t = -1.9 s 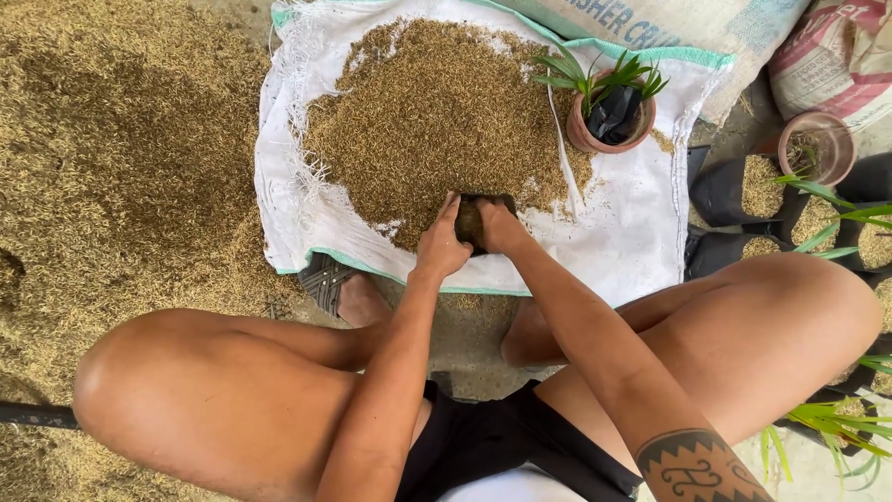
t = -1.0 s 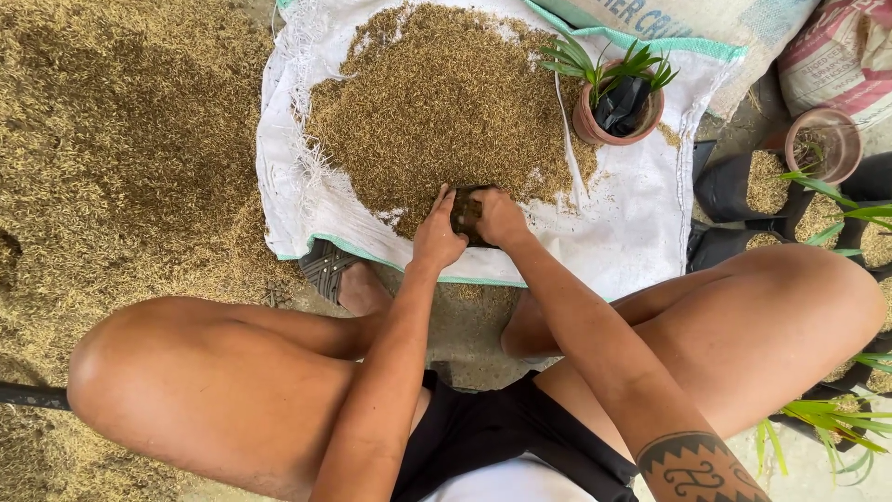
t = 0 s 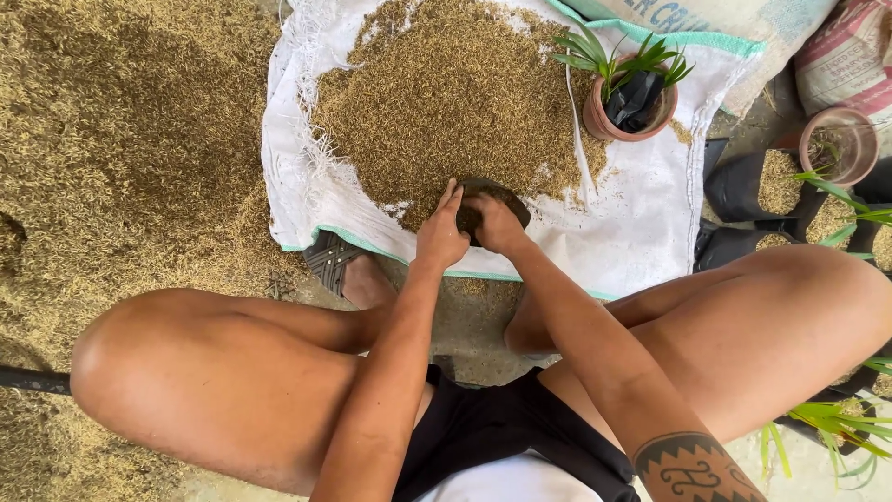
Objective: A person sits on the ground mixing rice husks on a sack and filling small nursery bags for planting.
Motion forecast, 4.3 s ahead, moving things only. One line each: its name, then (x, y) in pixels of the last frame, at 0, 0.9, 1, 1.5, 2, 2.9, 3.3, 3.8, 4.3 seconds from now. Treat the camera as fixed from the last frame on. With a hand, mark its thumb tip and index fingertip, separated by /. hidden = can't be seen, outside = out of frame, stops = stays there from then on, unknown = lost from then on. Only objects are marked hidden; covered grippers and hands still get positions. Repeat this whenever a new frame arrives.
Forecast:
left hand: (457, 232)/(459, 189) (460, 238)/(454, 202) (458, 238)/(451, 206) (463, 228)/(458, 197) (471, 224)/(465, 205) (452, 239)/(453, 194) (454, 237)/(455, 193) (454, 236)/(461, 192) (460, 235)/(461, 199)
right hand: (482, 227)/(464, 205) (510, 231)/(511, 211) (517, 229)/(521, 210) (505, 216)/(514, 199) (513, 224)/(512, 208) (483, 231)/(476, 228) (483, 216)/(477, 198) (475, 230)/(476, 214) (471, 215)/(477, 198)

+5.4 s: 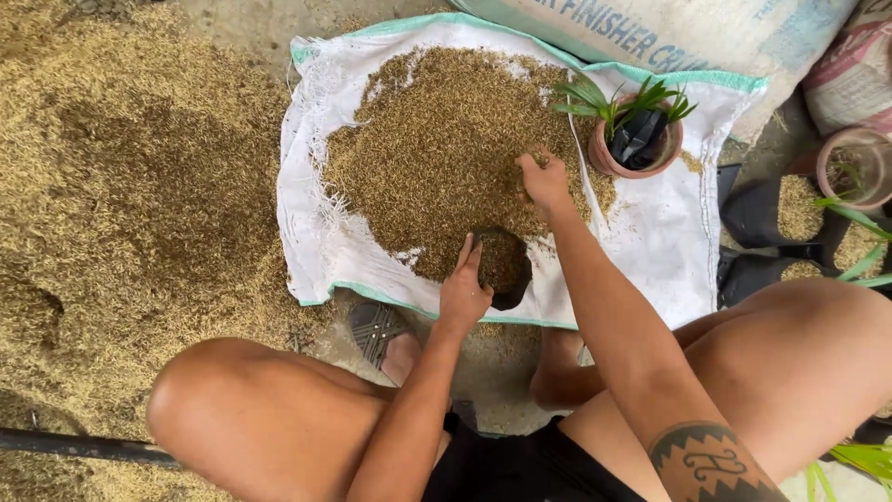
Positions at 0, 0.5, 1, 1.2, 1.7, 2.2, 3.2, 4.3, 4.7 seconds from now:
right hand: (521, 159)/(534, 157) (481, 253)/(496, 247) (499, 268)/(502, 247) (499, 271)/(502, 247) (485, 284)/(479, 265) (496, 275)/(495, 255) (494, 280)/(490, 261) (487, 280)/(481, 263) (486, 275)/(477, 262)

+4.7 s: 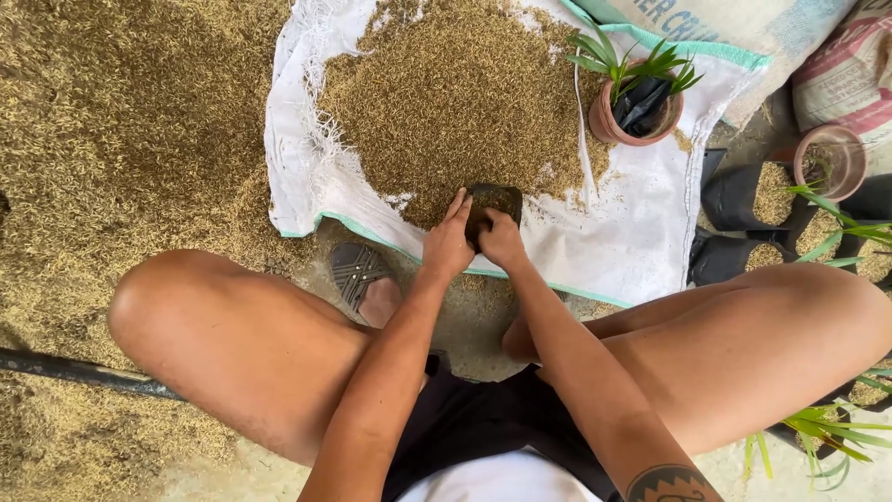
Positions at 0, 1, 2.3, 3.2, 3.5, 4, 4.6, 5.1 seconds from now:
black plastic nursery bag: (492, 213) (562, 206) (573, 207) stops
left hand: (462, 242)/(471, 200) (529, 228)/(533, 188) (467, 98)/(428, 124) (401, 182)/(375, 118) (418, 213)/(387, 140) (417, 218)/(388, 145) (419, 218)/(391, 147) (419, 220)/(393, 150)
right hand: (484, 229)/(475, 216) (593, 210)/(593, 187) (473, 97)/(512, 113) (512, 172)/(512, 201) (496, 141)/(506, 185) (480, 125)/(510, 153) (512, 27)/(532, 36) (492, 113)/(505, 85)

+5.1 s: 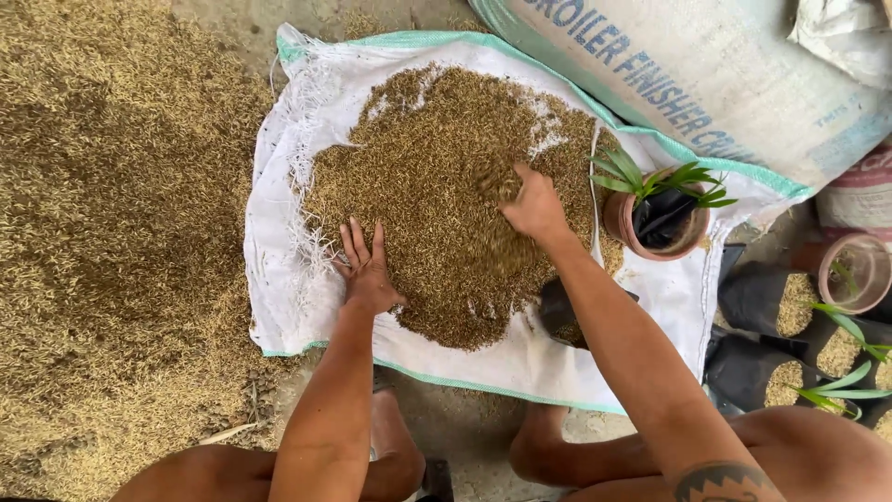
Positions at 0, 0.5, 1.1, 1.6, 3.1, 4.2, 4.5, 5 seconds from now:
right hand: (496, 208)/(512, 172) (442, 84)/(449, 66) (427, 181)/(458, 149) (485, 193)/(507, 181) (448, 191)/(473, 186) (560, 239)/(557, 235) (554, 275)/(559, 260) (548, 257)/(549, 252)

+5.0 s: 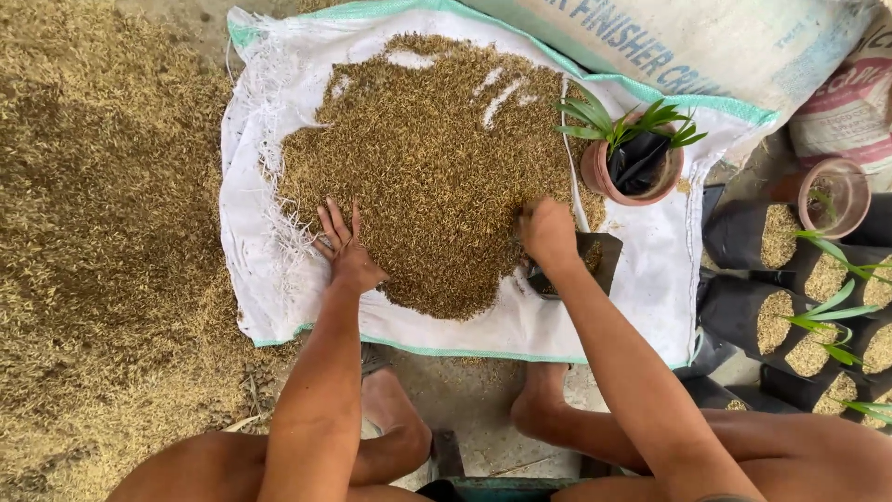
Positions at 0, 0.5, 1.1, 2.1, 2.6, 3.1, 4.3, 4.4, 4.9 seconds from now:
right hand: (523, 222)/(524, 217) (485, 134)/(479, 126) (475, 149)/(480, 158) (462, 144)/(458, 164) (457, 165)/(510, 165) (463, 109)/(500, 126) (453, 177)/(508, 185) (458, 165)/(510, 157) (519, 114)/(546, 122)

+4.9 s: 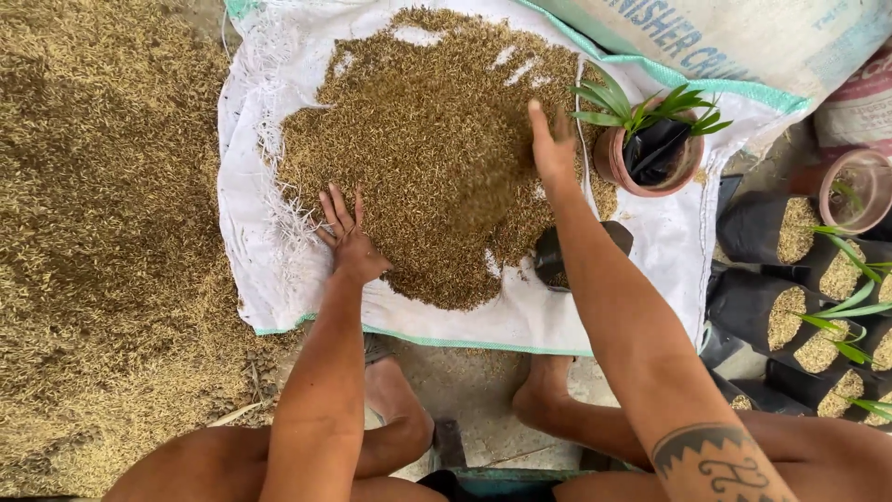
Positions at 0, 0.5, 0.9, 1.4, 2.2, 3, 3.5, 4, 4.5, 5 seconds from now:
small piece of straw: hidden hidden hidden hidden hidden (544, 189) (586, 184) (737, 179) outside hidden
left hand: (387, 266)/(351, 188) (385, 266)/(352, 186) (386, 267)/(349, 186) (385, 264)/(350, 184) (385, 265)/(350, 186) (389, 265)/(356, 187) (391, 263)/(357, 184) stops
right hand: (532, 98)/(559, 106) (462, 162)/(496, 114) (462, 138)/(470, 84) (484, 116)/(491, 122) (468, 165)/(511, 161) (530, 198)/(532, 197) (586, 191)/(586, 182) (755, 169)/(756, 172) outside (563, 135)/(579, 140)

